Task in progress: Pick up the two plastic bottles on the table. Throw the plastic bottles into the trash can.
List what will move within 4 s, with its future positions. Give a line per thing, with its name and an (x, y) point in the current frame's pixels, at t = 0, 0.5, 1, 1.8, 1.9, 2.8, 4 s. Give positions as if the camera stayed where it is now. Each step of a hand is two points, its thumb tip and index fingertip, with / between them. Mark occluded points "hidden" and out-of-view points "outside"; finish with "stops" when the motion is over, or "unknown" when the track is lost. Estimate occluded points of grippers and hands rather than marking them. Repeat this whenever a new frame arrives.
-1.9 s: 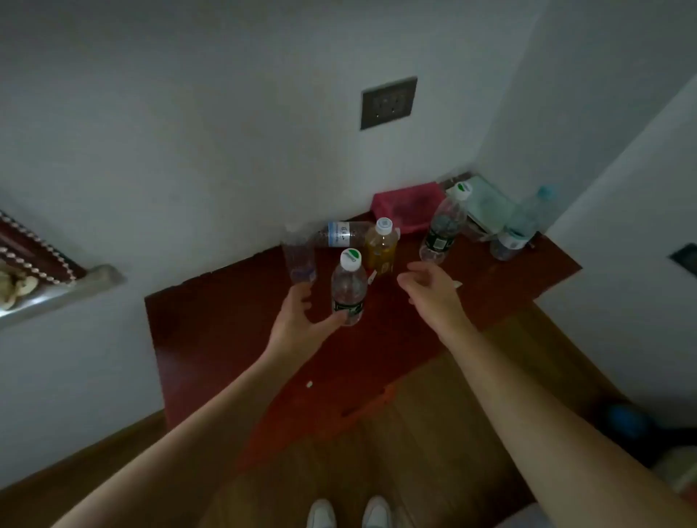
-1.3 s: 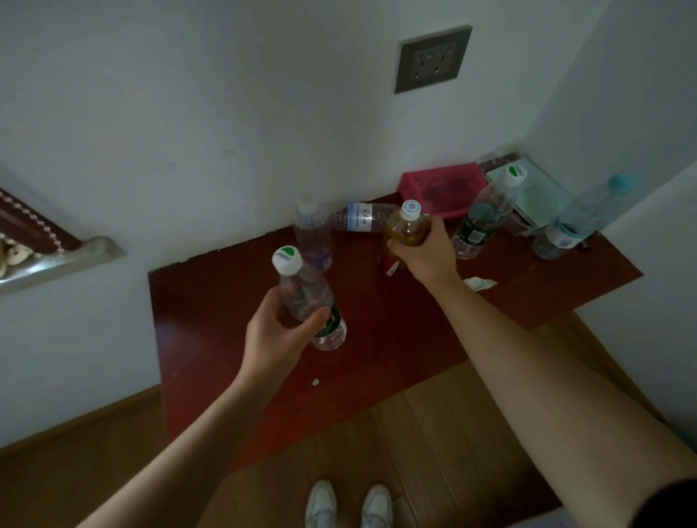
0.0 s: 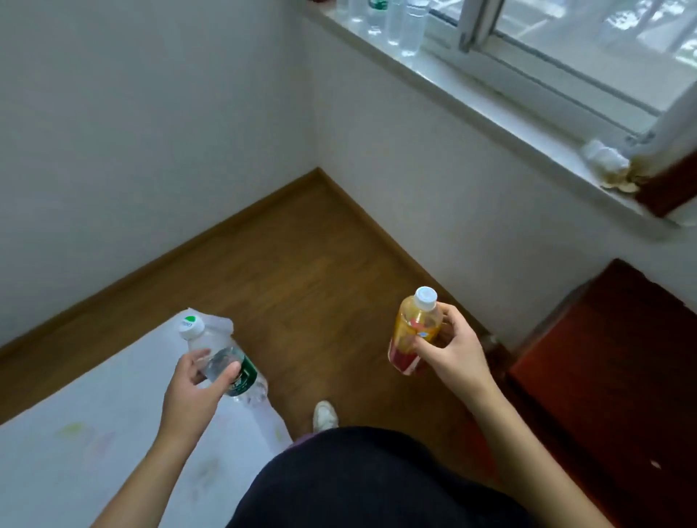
clear water bottle with green label: (223, 360) (197, 259) (119, 228) outside outside outside outside
yellow and red drink bottle: (415, 331) (352, 235) (211, 140) (59, 125) (30, 130) outside outside
left hand: (237, 365)/(213, 349) (207, 259)/(191, 250) (136, 226)/(111, 227) outside outside outside outside
right hand: (407, 340)/(420, 311) (349, 243)/(357, 221) (211, 149)/(209, 132) (62, 132)/(55, 119) (37, 139)/(23, 124) outside outside

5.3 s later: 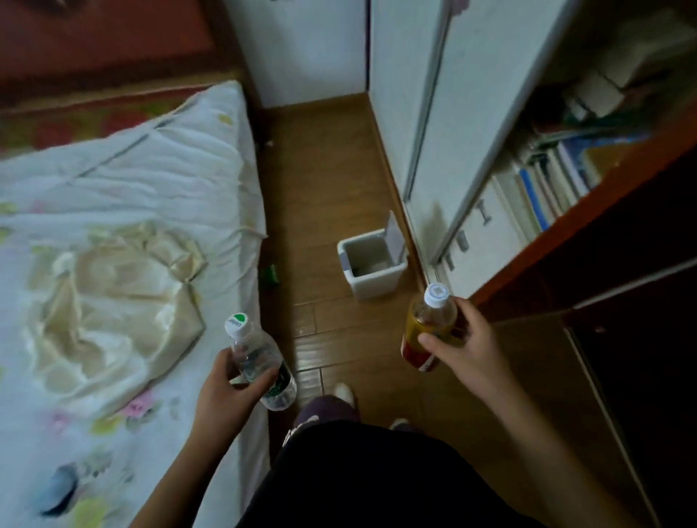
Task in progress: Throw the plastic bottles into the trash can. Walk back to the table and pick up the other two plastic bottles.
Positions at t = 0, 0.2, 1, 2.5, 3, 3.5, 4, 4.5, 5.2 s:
clear water bottle with green label: (261, 363) (258, 310) (316, 178) (349, 224) (349, 224) (349, 224) hidden hidden hidden
yellow and red drink bottle: (428, 328) (405, 283) (405, 248) (375, 253) (376, 258) (369, 257) (369, 257) (369, 257) hidden
left hand: (275, 374)/(256, 354) (272, 323)/(254, 306) (324, 197)/(315, 186) (316, 270)/(314, 272) (326, 274)/(325, 277) (320, 269)/(319, 273) (287, 237)/(290, 239) (258, 337)/(267, 341) outside
right hand: (418, 338)/(439, 296) (391, 278)/(410, 245) (389, 227)/(405, 205) (364, 242)/(378, 234) (365, 249)/(378, 241) (383, 268)/(382, 269) (397, 247)/(398, 249) (355, 258)/(356, 261) (279, 489)/(272, 488)

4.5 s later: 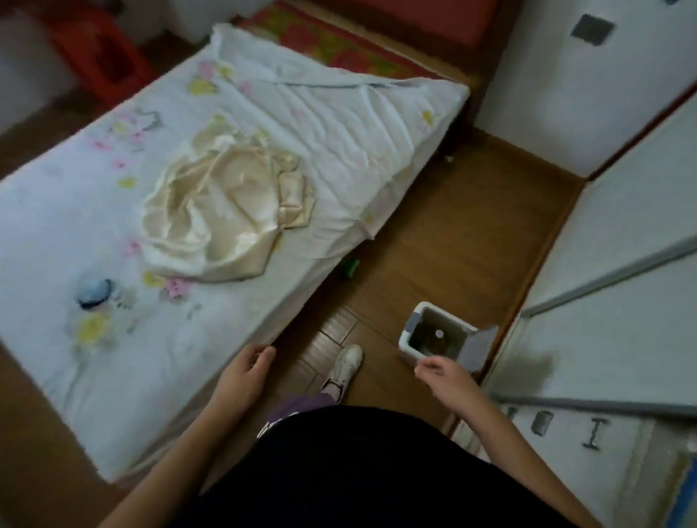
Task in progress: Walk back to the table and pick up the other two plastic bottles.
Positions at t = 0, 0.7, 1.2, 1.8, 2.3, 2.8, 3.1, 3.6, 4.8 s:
left hand: (272, 349)/(275, 357) outside outside outside outside outside outside outside outside
right hand: (413, 363)/(412, 364) (159, 506)/(159, 494) outside outside outside outside outside outside outside

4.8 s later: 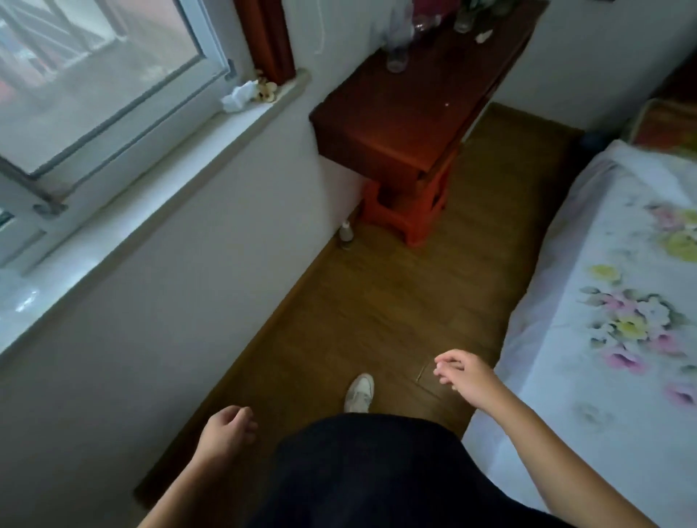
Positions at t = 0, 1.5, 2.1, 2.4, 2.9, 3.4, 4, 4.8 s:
clear bottle with pale purple label: (399, 38) (399, 38) (399, 38) (399, 38) (399, 38) (399, 38) (410, 20) (481, 55)
clear water bottle with green label: (466, 15) (466, 15) (466, 15) (466, 15) (466, 15) (466, 15) (466, 15) (445, 8)
left hand: (247, 413)/(253, 424) (483, 171)/(481, 179) (509, 110)/(514, 114) (490, 107)/(496, 113) (455, 78)/(458, 79) (413, 23)/(379, 39) (417, 13)/(399, 21) (490, 42)/(473, 58)
right hand: (437, 364)/(432, 364) (633, 213)/(625, 217) (638, 137)/(633, 144) (583, 81)/(579, 85) (518, 22)/(509, 27) outside outside outside

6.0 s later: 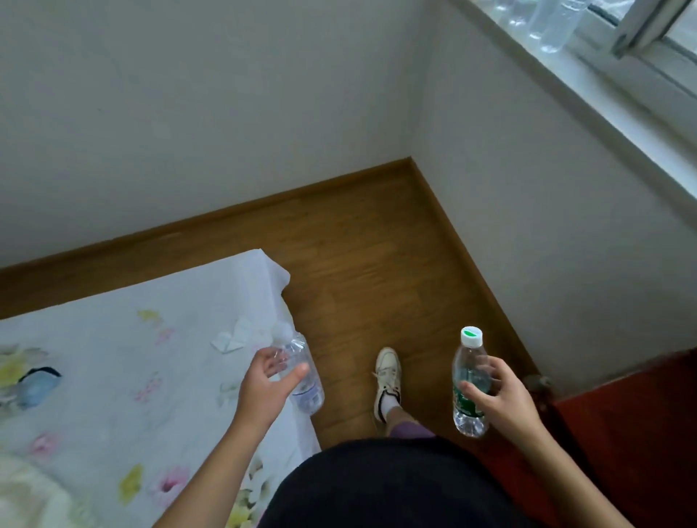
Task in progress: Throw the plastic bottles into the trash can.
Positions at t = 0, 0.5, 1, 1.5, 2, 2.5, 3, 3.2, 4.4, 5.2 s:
clear bottle with pale purple label: (297, 370) (265, 278) (235, 227) (216, 130) (165, 162) (84, 183) outside outside outside outside
clear water bottle with green label: (472, 383) (409, 228) (345, 139) (331, 95) (201, 78) (117, 98) (22, 118) outside outside outside
left hand: (305, 364)/(284, 350) (272, 272)/(248, 266) (239, 221)/(222, 225) (220, 124)/(203, 128) (164, 157)/(155, 171) (82, 177)/(77, 197) outside outside outside outside
right hand: (457, 384)/(472, 361) (400, 231)/(408, 215) (338, 143)/(345, 132) (326, 99)/(334, 93) (198, 81)/(195, 79) (117, 102)/(113, 100) (23, 123)/(19, 122) outside outside outside

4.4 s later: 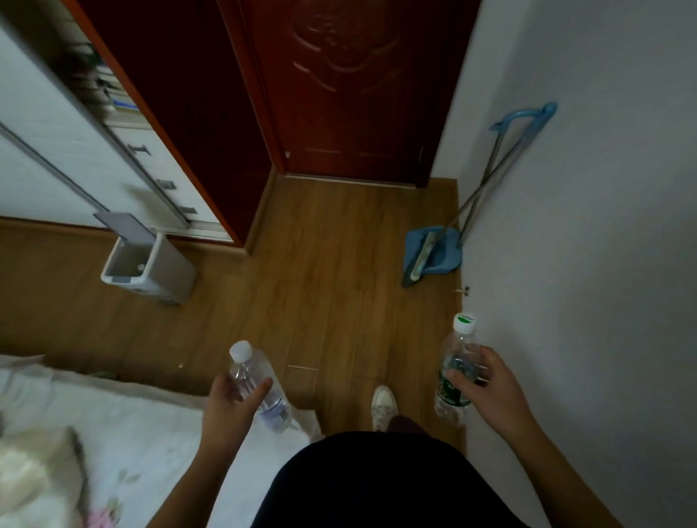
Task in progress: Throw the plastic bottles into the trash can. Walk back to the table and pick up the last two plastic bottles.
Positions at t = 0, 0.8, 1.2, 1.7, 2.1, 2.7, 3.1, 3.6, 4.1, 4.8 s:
clear bottle with pale purple label: (260, 386) (147, 287) (73, 242) outside outside (82, 248) (107, 258) (114, 255) hidden hidden
clear water bottle with green label: (458, 370) (277, 195) (211, 174) (82, 163) (46, 176) (104, 232) (125, 242) (129, 239) hidden hidden
left hand: (271, 383)/(252, 377) (157, 284)/(142, 295) (87, 243)/(71, 256) (3, 251)/outside outside (96, 252)/(85, 255) (119, 259)/(112, 265) (102, 277)/(106, 281) (36, 270)/(44, 272) (156, 346)/(160, 340)
right hand: (443, 375)/(458, 353) (268, 202)/(280, 185) (206, 181)/(210, 166) (81, 171)/(80, 162) (41, 180)/(51, 174) (104, 241)/(110, 230) (125, 250)/(131, 242) (146, 244)/(152, 246) (114, 208)/(114, 211) (111, 249)/(115, 251)

